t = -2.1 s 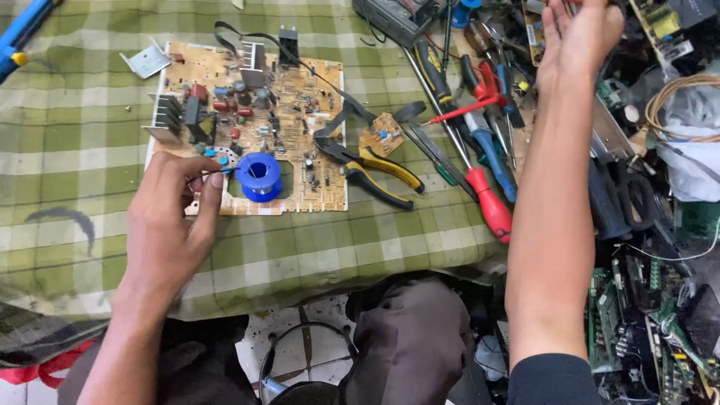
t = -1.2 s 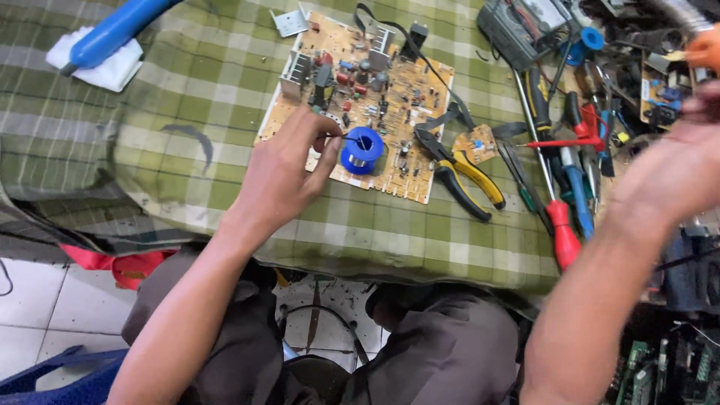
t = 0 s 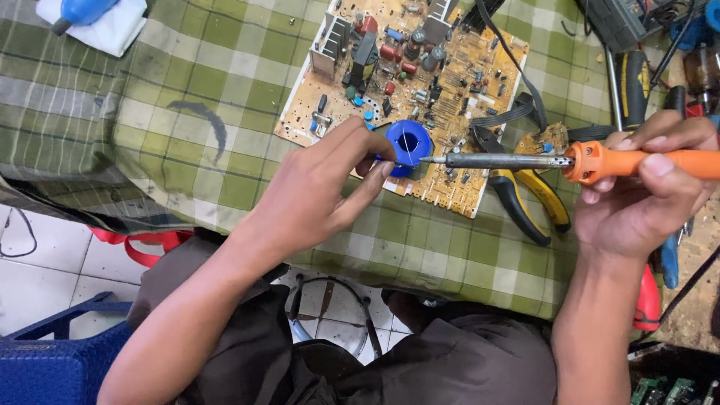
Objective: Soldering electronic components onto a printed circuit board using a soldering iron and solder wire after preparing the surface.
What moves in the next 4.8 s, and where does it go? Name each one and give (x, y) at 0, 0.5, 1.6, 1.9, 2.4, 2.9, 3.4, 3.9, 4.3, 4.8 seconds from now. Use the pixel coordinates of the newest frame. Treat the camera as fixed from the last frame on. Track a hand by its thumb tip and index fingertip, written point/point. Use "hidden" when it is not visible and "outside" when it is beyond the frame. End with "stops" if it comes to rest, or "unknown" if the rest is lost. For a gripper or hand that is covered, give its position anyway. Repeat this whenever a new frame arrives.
right hand: (651, 160)/(658, 152) (647, 159)/(652, 151) (651, 158)/(650, 150) (650, 158)/(649, 150) (647, 158)/(645, 149) stops

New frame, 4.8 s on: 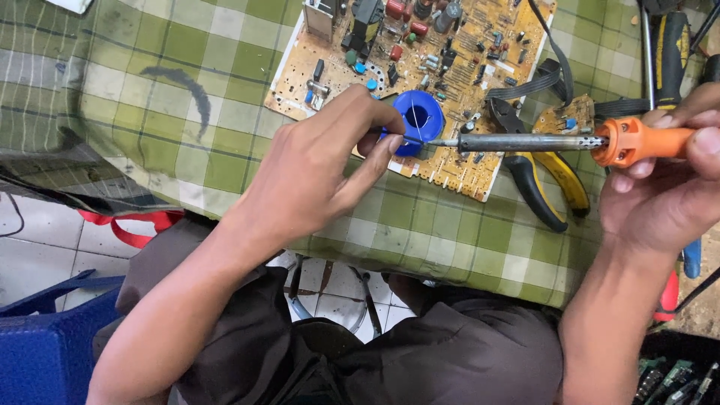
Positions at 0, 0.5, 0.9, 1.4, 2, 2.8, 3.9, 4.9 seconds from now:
orange-handled soldering iron: (613, 142) (613, 141) (616, 143) (619, 144) (624, 148) (628, 151) (629, 155) (631, 157)
short thin black wire: (402, 136) (403, 137) (401, 135) (401, 137) (403, 137) (405, 144) (405, 151) (406, 154)
left hand: (394, 139)/(392, 133) (396, 141)/(394, 136) (396, 139)/(397, 137) (397, 139)/(394, 139) (397, 142)/(400, 142) (400, 146)/(401, 148) (398, 150)/(397, 155) (398, 154)/(398, 160)
right hand: (699, 137)/(693, 127) (701, 137)/(690, 128) (703, 139)/(693, 129) (707, 140)/(697, 125) (712, 139)/(695, 131) outside/(685, 130) outside/(687, 130) (719, 155)/(685, 132)

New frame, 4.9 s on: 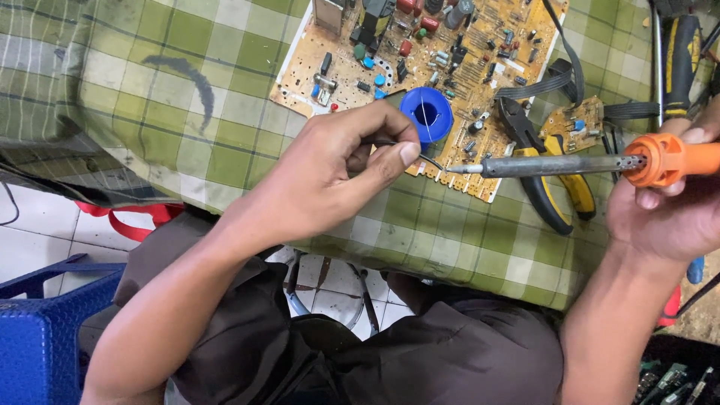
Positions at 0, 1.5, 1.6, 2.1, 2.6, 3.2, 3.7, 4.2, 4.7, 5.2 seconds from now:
orange-handled soldering iron: (644, 161) (642, 161) (644, 161) (646, 159) (634, 148) (628, 147) (622, 144) (625, 148) (631, 150) (637, 151)
short thin black wire: (420, 153) (418, 153) (417, 154) (414, 152) (406, 133) stops
left hand: (413, 153)/(410, 158) (412, 152)/(408, 160) (412, 152)/(408, 160) (408, 149)/(404, 155) (401, 134)/(394, 138) (402, 135)/(397, 140) (402, 132)/(396, 138) (402, 132)/(396, 135) (403, 135)/(403, 142) (402, 134)/(403, 144)
right hand: outside/(701, 137) outside/(697, 138) outside/(696, 139) outside/(699, 142) outside/(695, 135) (714, 148)/(699, 138) (710, 146)/(700, 132) (713, 147)/(680, 141) outside/(687, 134) outside/(686, 138)

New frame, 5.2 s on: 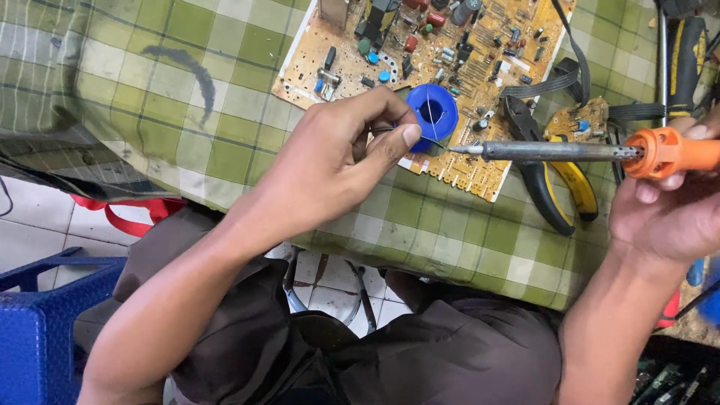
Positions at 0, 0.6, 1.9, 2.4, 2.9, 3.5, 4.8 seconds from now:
orange-handled soldering iron: (645, 153) (645, 152) (660, 151) (654, 152) (646, 152) (650, 154) (655, 150)
left hand: (412, 133)/(412, 142) (416, 133)/(414, 144) (414, 146)/(404, 157) (413, 147)/(408, 160) (415, 149)/(409, 169) (412, 142)/(405, 163) (417, 146)/(410, 160)
right hand: outside/(694, 141) outside/(703, 135) outside outside outside outside outside

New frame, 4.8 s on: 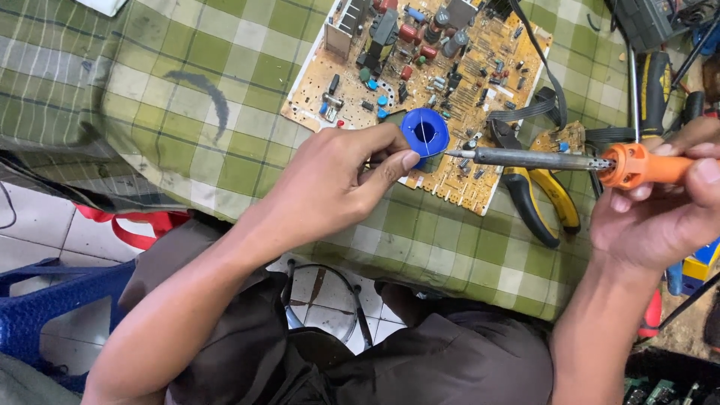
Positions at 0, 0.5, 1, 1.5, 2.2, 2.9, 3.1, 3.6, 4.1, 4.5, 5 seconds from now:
orange-handled soldering iron: (618, 165) (623, 159) outside outside outside outside hidden hidden hidden hidden hidden
short thin black wire: (419, 158) (419, 157) (403, 136) (411, 134) (422, 110) (405, 119) (391, 125) (378, 111) (373, 112) (383, 118) (385, 113)
flat dark metal file: hidden hidden hidden (618, 209) (618, 209) (618, 209) (618, 209) (618, 209) (618, 209) (622, 223) (584, 203)
long screwdriver with red handle: (652, 307) (652, 307) (652, 307) (652, 307) (652, 307) (652, 307) (652, 307) (652, 307) (706, 285) (719, 273) (709, 264)
small blue and yellow box: (703, 261) (703, 261) (703, 261) (703, 261) (703, 261) outside outside outside outside stops
blue-handled paintbrush: hidden hidden (679, 206) (679, 206) (679, 206) (679, 206) (687, 208) outside outside stops
left hand: (412, 160)/(406, 172) (412, 156)/(401, 172) (401, 152)/(392, 148) (407, 147)/(391, 148) (423, 135)/(400, 144) (415, 146)/(387, 149) (407, 147)/(376, 152) (388, 135)/(360, 142) (397, 140)/(372, 145) (410, 141)/(384, 150) (401, 133)/(407, 134)
right hand: (698, 170)/(693, 160) (707, 163)/(701, 153) outside outside outside outside outside outside (652, 297)/(680, 292) (677, 285)/(717, 262) (677, 270)/(690, 267)

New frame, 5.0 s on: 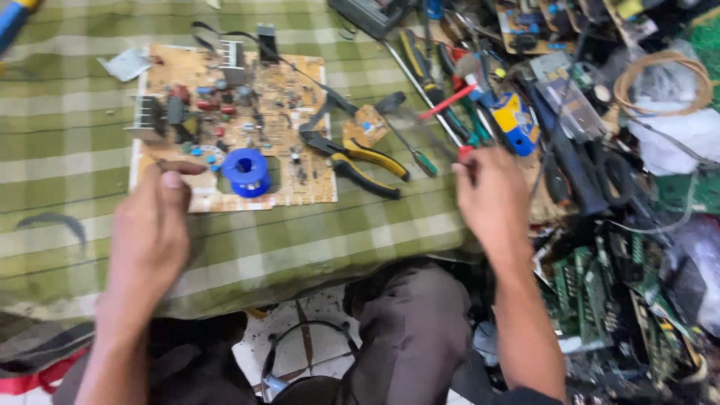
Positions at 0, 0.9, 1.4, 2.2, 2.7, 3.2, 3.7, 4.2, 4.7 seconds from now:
short thin black wire: (161, 170) (162, 208) (190, 199) (199, 204) hidden hidden hidden hidden hidden
flat dark metal file: (385, 156) (266, 158) (275, 196) (295, 156) (297, 176) (301, 183) (292, 181) stops
left hand: (175, 177)/(199, 175) (162, 221)/(191, 208) (196, 217)/(198, 207) (195, 217)/(197, 210) (208, 199)/(202, 196) (230, 186)/(222, 182) (220, 188)/(216, 178) (211, 186)/(216, 185) (216, 186)/(219, 189)
right hand: (457, 168)/(465, 162) (267, 173)/(266, 160) (270, 211)/(268, 195) (282, 178)/(285, 170) (286, 195)/(290, 173) (295, 200)/(293, 180) (285, 199)/(287, 184) (285, 195)/(288, 184) (274, 190)/(279, 183)

